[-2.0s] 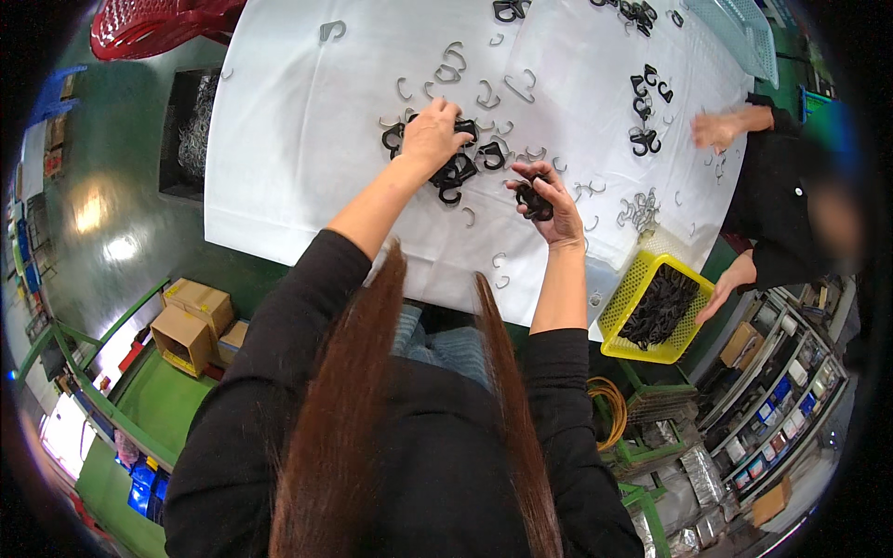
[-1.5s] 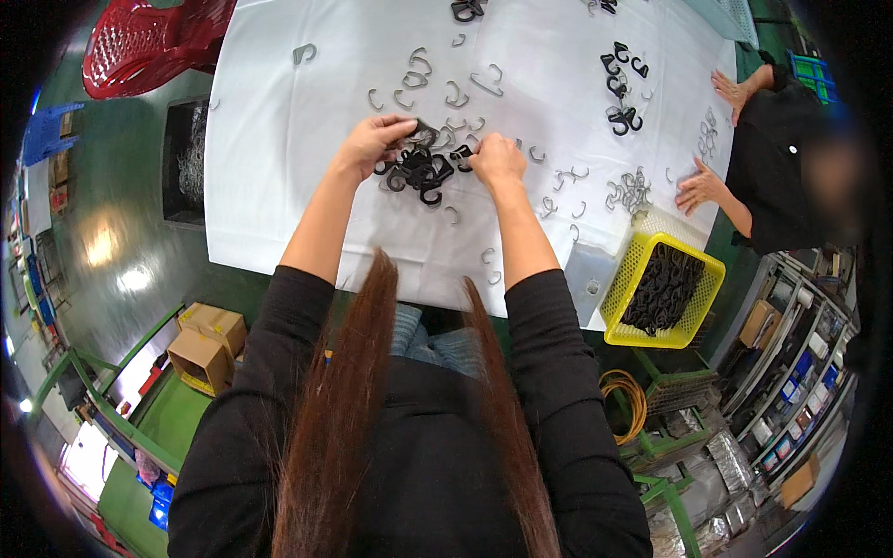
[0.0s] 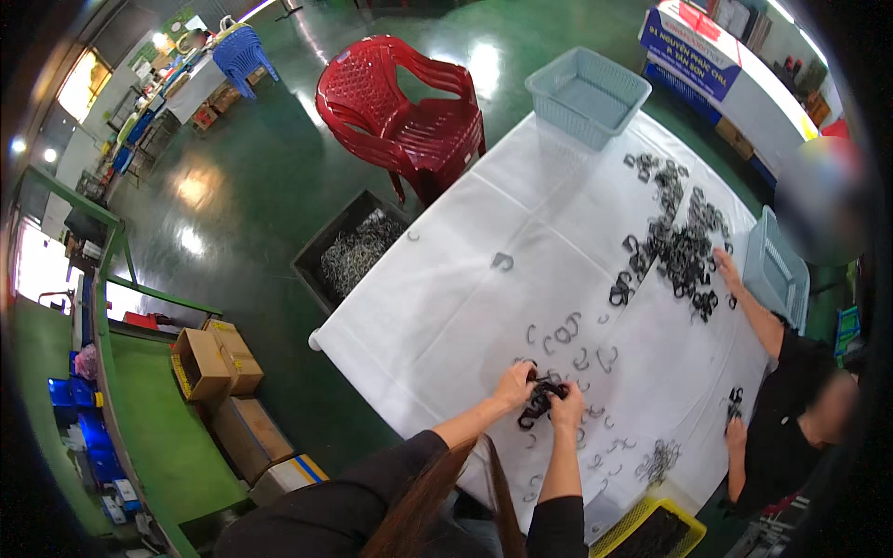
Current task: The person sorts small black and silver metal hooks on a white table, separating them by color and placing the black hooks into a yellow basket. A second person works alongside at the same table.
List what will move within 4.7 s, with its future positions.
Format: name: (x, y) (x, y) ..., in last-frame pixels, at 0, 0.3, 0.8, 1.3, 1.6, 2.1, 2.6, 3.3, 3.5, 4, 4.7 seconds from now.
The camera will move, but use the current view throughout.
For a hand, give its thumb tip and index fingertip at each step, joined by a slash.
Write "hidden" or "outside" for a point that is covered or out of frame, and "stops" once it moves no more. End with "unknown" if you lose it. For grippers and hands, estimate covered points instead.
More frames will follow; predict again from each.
handful of black hooks: (555, 391) (593, 407) (616, 447) (620, 396) (636, 365) (611, 376) (599, 376) (622, 396) (609, 414) (555, 394) (591, 479)
left hand: (532, 381)/(534, 373) (544, 377)/(542, 369) (571, 406)/(574, 389) (558, 387)/(556, 376) (549, 346)/(550, 347) (566, 329)/(559, 332) (577, 367)/(575, 362) (545, 375)/(540, 361) (537, 382)/(532, 376) (517, 404)/(513, 395) (510, 413)/(513, 406)
right hand: (550, 394)/(561, 385) (592, 407)/(595, 397) (628, 433)/(622, 432) (608, 401)/(624, 400) (627, 362)/(642, 366) (606, 374)/(619, 376) (598, 377)/(611, 374) (611, 392)/(626, 398) (604, 402)/(604, 402) (553, 401)/(564, 387) (592, 467)/(594, 470)

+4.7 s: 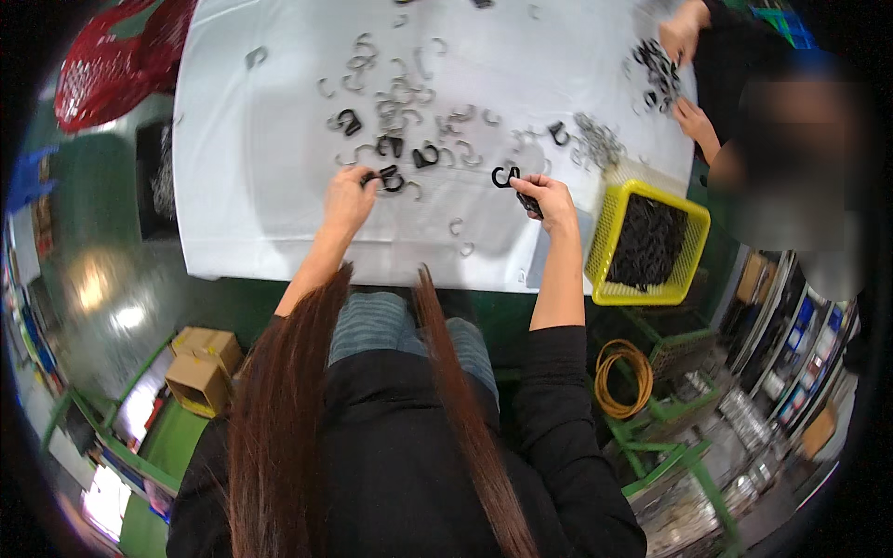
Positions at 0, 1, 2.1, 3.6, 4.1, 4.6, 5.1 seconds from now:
handful of black hooks: (525, 195) (552, 131) (450, 150) hidden hidden hidden hidden
pile of silver metal hooks: (398, 109) (398, 109) (398, 109) (398, 109) (398, 109) (384, 139) (389, 143)
left hand: (376, 180)/(375, 170) (436, 167)/(431, 144) (365, 130)/(342, 117) (486, 242)/(503, 210) (522, 230)/(542, 206) (456, 162)/(460, 132) (461, 192)/(469, 171)
right hand: (515, 181)/(522, 184) (548, 132)/(565, 125) (436, 147)/(443, 141) (609, 196)/(630, 187) (541, 110)/(551, 96) (546, 140)/(570, 132) (354, 61)/(355, 35)

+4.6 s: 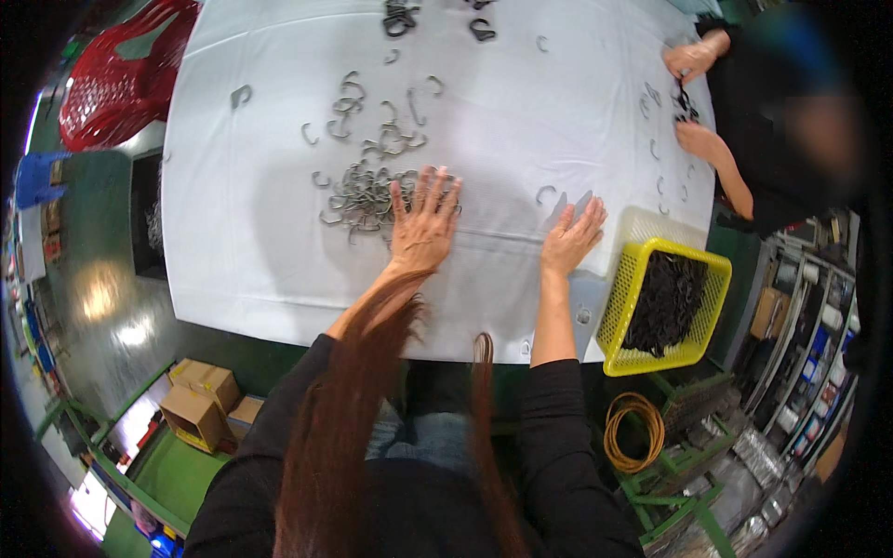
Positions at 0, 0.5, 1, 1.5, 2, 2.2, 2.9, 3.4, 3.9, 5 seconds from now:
pile of silver metal hooks: (374, 195) (380, 198) (257, 176) (246, 193) (148, 220) (153, 210) hidden hidden hidden hidden
cluster of black hooks: hidden outside outside outside outside outside outside outside (516, 38) (517, 57)
white tablecloth: (565, 119) (565, 119) (565, 119) (565, 119) (565, 119) (565, 119) (565, 119) (565, 119) (565, 119) (525, 58)
left hand: (456, 220)/(460, 186) (461, 254)/(471, 230) (310, 196)/(308, 164) (290, 243)/(295, 214) (172, 258)/(166, 238) (153, 242)/(146, 226) (361, 27)/(362, 2) outside (508, 1)/outside (419, 52)/(424, 36)
right hand: (557, 194)/(584, 184) (343, 103)/(346, 74) (442, 111)/(459, 86) (234, 158)/(232, 133) (144, 205)/(143, 187) (160, 182)/(159, 165) (468, 96)/(496, 84) (458, 108)/(486, 86) (462, 107)/(487, 91) (465, 103)/(491, 92)

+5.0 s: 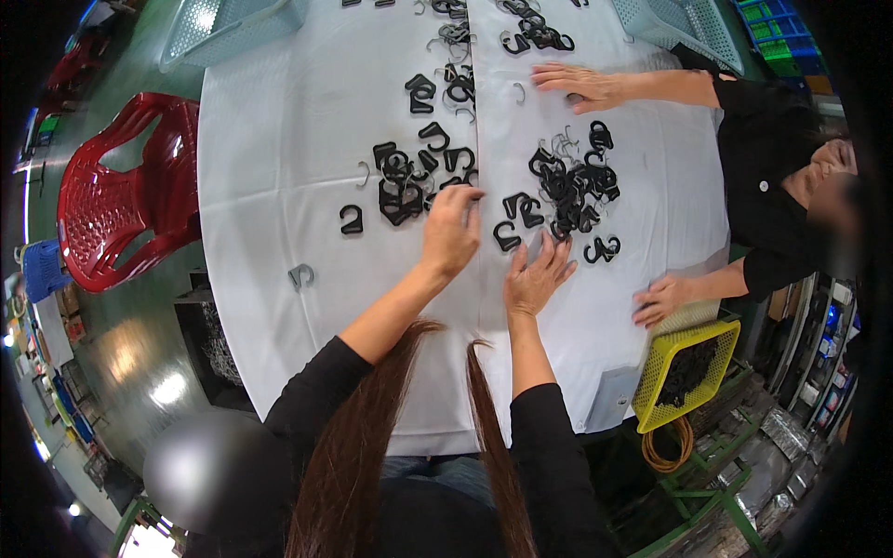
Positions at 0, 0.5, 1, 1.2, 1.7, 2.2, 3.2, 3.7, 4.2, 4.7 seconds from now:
large pile of black and silver hooks: (430, 139) (430, 139) (439, 106) (450, 77) (455, 33) (443, 29) (377, 195) (384, 217) stops
white tablecloth: (586, 223) (598, 209) (576, 157) (586, 132) (547, 55) stops
left hand: (482, 214)/(483, 192) (522, 236)/(512, 219) (359, 134)/(344, 111) (297, 129)/(277, 109) (294, 137)/(277, 111) (295, 141)/(277, 115) (302, 137)/(276, 116) (290, 134)/(272, 113) stops
right hand: (523, 247)/(546, 234) (441, 321)/(459, 296) (489, 93)/(523, 76) (490, 43)/(518, 32) outside outside outside (334, 215)/(317, 200) (445, 2)/outside (426, 116)/(412, 100)

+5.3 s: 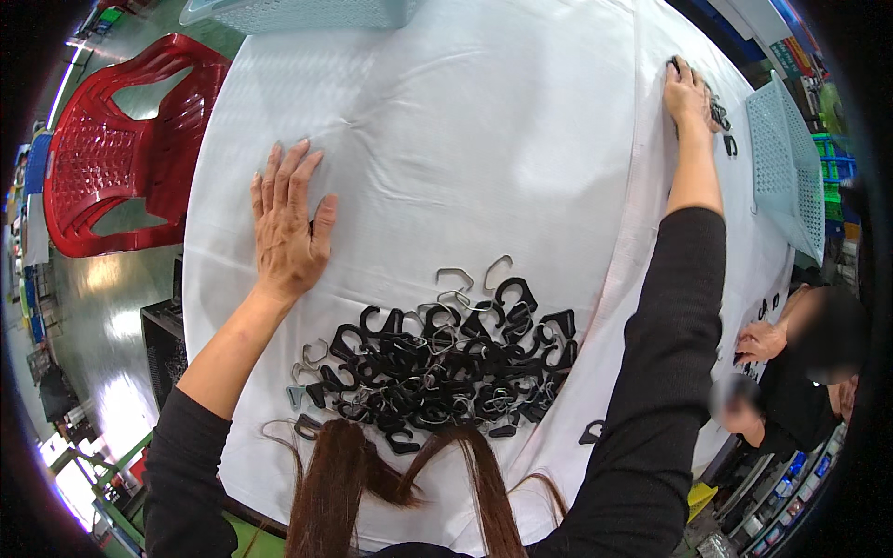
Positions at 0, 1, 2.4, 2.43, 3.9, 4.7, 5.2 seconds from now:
large pile of black and silver hooks: (440, 365) (440, 365) (441, 309) (436, 308) (382, 491) (367, 502) (367, 502)
small pile of black hooks: (709, 105) (653, 360) stops
white tablecloth: (733, 265) (733, 265) (678, 425) (678, 428) (609, 465) stops
handful of black hooks: hidden hidden hidden hidden hidden (306, 472) (333, 476)
left hand: (329, 199)/(318, 155) (324, 198)/(316, 155) (611, 350)/(628, 312) (603, 371)/(623, 335) (334, 486)/(328, 476) (310, 480)/(310, 467) (330, 474)/(334, 465)
right hand: (668, 67)/(679, 58) (705, 100)/(715, 93) (647, 403)/(647, 396) (648, 402)/(648, 395) (412, 515)/(424, 509) (424, 480)/(438, 474) (427, 493)/(434, 480)

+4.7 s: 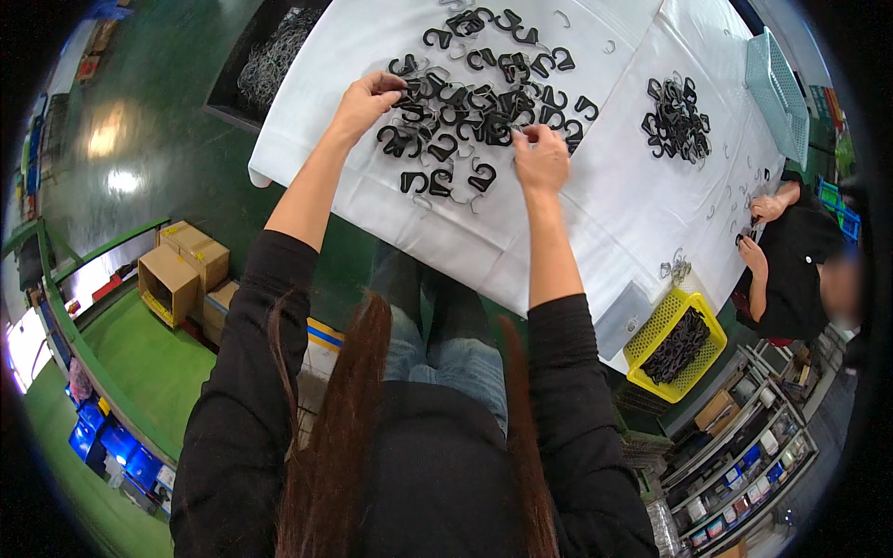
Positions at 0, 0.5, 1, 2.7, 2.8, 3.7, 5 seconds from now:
handful of black hooks: (405, 92) (435, 97) (504, 33) (443, 66) (442, 63) (390, 73) (389, 77)
left hand: (406, 99)/(408, 93) (439, 86)/(441, 88) (521, 33)/(505, 19) (434, 27)/(467, 43) (432, 30)/(463, 45) (375, 41)/(410, 47) (360, 48)/(395, 51)
right hand: (512, 137)/(527, 132) (516, 144)/(523, 135) (557, 75)/(578, 80) (458, 49)/(472, 40) (468, 42)/(483, 34) (475, 61)/(492, 46) (402, 66)/(427, 50)

